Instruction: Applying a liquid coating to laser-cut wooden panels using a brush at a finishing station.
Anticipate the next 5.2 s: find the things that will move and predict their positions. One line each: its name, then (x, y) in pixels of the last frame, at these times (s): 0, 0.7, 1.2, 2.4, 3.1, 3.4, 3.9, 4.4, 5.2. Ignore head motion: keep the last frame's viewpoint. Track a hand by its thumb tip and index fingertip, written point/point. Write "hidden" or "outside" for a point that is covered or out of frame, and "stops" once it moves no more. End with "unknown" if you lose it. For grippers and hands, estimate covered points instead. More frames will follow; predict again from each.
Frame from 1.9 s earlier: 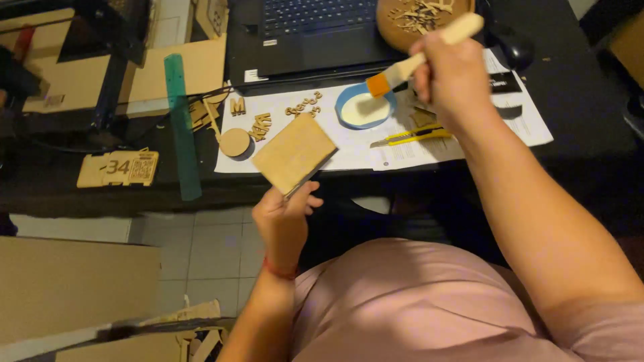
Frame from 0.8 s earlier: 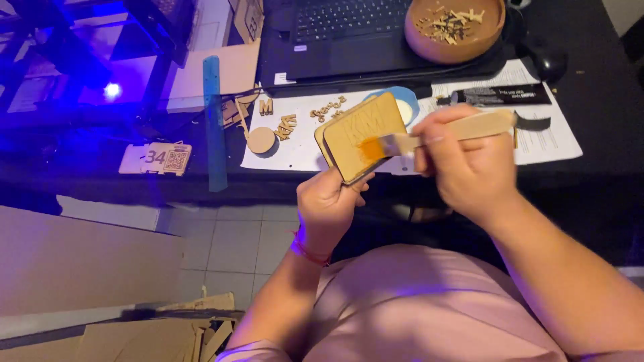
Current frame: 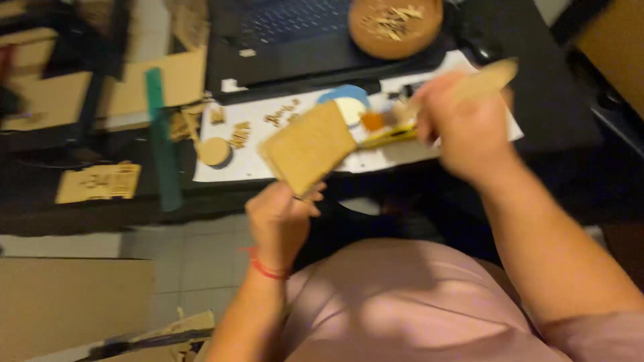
flat wooden-handled paintbrush: (438, 99) (461, 115) (428, 164) (414, 156) (461, 112) (457, 83) (440, 103) (470, 126) (484, 123)
wooden stand with faint KM engraving: (307, 147) (326, 147) (332, 144) (334, 146) (323, 148) (325, 147) (330, 150) (324, 156) (301, 146)
left hand: (312, 191)/(318, 193) (325, 184)/(328, 187) (322, 187)/(329, 199) (337, 185)/(337, 190) (323, 181)/(331, 187) (330, 179)/(331, 187) (326, 183)/(332, 194) (320, 191)/(319, 202) (307, 184)/(311, 194)
right hand: (437, 86)/(429, 100) (463, 102)/(443, 111) (418, 160)/(410, 192) (407, 145)/(396, 150) (438, 101)/(430, 109) (439, 73)/(428, 88) (431, 79)/(416, 95) (458, 113)/(450, 123) (500, 125)/(477, 113)

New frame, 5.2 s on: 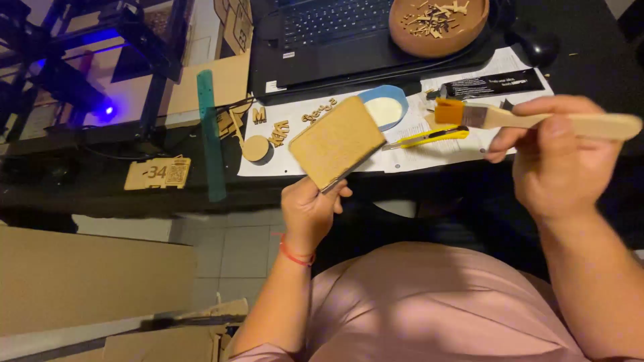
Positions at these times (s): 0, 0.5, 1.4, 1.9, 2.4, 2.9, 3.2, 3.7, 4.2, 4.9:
flat wooden-handled paintbrush: (533, 120) (630, 184) (384, 89) (400, 137) (428, 110) (427, 198) (390, 214) (402, 212) (431, 181) (421, 202)
wooden stand with faint KM engraving: (336, 143) (350, 139) (303, 162) (335, 160) (351, 162) (356, 163) (354, 160) (362, 159) (375, 159) (378, 160)
left hand: (341, 180)/(345, 189) (346, 178)/(345, 207) (289, 190)/(308, 219) (325, 191)/(347, 197) (335, 192)/(362, 209) (341, 193)/(364, 226) (337, 193)/(370, 234) (348, 192)/(369, 250) (355, 194)/(381, 219) (348, 200)/(372, 255)
right hand: (551, 121)/(526, 110) (640, 204)/(635, 178) (376, 83)/(393, 95) (397, 137)/(389, 137) (420, 108)/(410, 120) (401, 197)/(394, 186) (381, 216)/(371, 206) (397, 212)/(387, 205) (410, 177)/(401, 182) (411, 202)/(399, 198)

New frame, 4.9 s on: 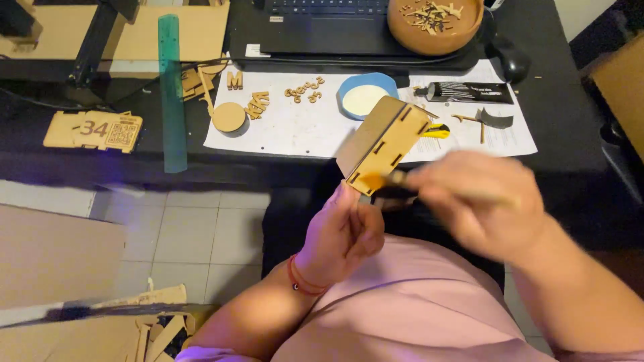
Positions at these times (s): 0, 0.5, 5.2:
flat wooden-handled paintbrush: (438, 189) (504, 116) hidden
left hand: (344, 182)/(365, 242) (345, 178)/(357, 242) outside
right hand: (428, 188)/(412, 184) (497, 105)/(471, 125) unknown

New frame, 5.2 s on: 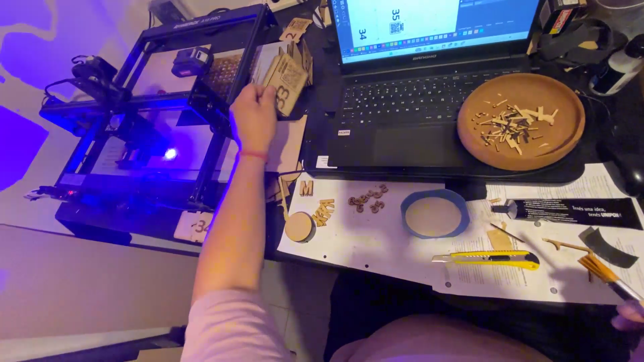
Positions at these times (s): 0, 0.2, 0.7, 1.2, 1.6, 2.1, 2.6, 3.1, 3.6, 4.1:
flat wooden-handled paintbrush: hidden (611, 294) (515, 282) (452, 299) (468, 211) (472, 197) (571, 253) outside outside outside
wooden stand with 33 and QR code: (285, 82) (304, 125) (421, 284) (386, 322) (346, 300) (366, 306) (412, 299) (456, 319) (457, 321) (464, 330)
left hand: (272, 91)/(270, 100) (277, 127)/(282, 138) (380, 270)/(384, 271) (393, 356)/(387, 350) (355, 334)/(359, 336) (375, 343)/(377, 328) (422, 341)/(413, 331) outside/(464, 347) outside/(461, 341) outside/(454, 359)

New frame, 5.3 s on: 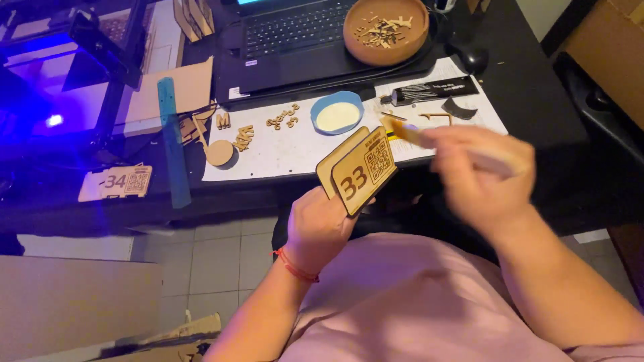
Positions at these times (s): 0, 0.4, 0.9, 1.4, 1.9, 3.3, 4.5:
flat wooden-handled paintbrush: (453, 148) (438, 176) (440, 197) (442, 161) (396, 235) (354, 87) (374, 92)
wooden stand with 33 and QR code: (358, 170) (356, 175) (355, 180) (345, 183) (352, 173) (273, 191) (300, 173)
left hand: (367, 198)/(367, 189) (366, 197)/(358, 201) (368, 213)/(368, 204) (357, 214)/(356, 206) (354, 199)/(355, 209) (291, 215)/(283, 214) (321, 194)/(299, 219)
right hand: (439, 138)/(422, 143) (420, 177)/(406, 168) (429, 204)/(416, 189) (432, 155)/(421, 157) (391, 234)/(376, 226) (353, 91)/(350, 93) (381, 90)/(369, 85)

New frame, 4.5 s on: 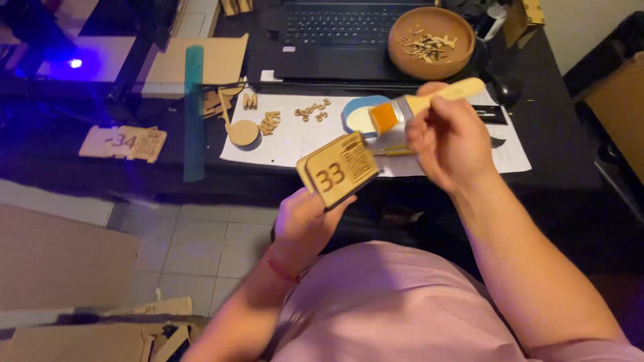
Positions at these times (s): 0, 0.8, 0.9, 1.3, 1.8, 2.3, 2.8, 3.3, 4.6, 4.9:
flat wooden-handled paintbrush: (426, 103) (430, 164) (413, 170) (420, 172) (439, 166) (424, 174) (435, 171) (441, 172) (488, 163) (495, 186)
wooden stand with 33 and QR code: (338, 169) (352, 163) (353, 162) (356, 164) (359, 164) (361, 164) (363, 166) (364, 165) (361, 177) (366, 176)
left hand: (356, 194)/(328, 215) (367, 199)/(352, 195) (369, 200)/(355, 192) (371, 200)/(357, 193) (374, 201)/(353, 200) (375, 201)/(348, 202) (377, 201)/(357, 203) (376, 201)/(357, 200) (368, 215)/(367, 203) (367, 214)/(370, 201)
right hand: (434, 102)/(423, 95) (416, 164)/(409, 157) (405, 169)/(399, 162) (409, 172)/(403, 164) (425, 166)/(421, 159) (415, 173)/(409, 164) (424, 171)/(418, 163) (429, 172)/(422, 163) (471, 157)/(467, 155) (475, 184)/(470, 172)

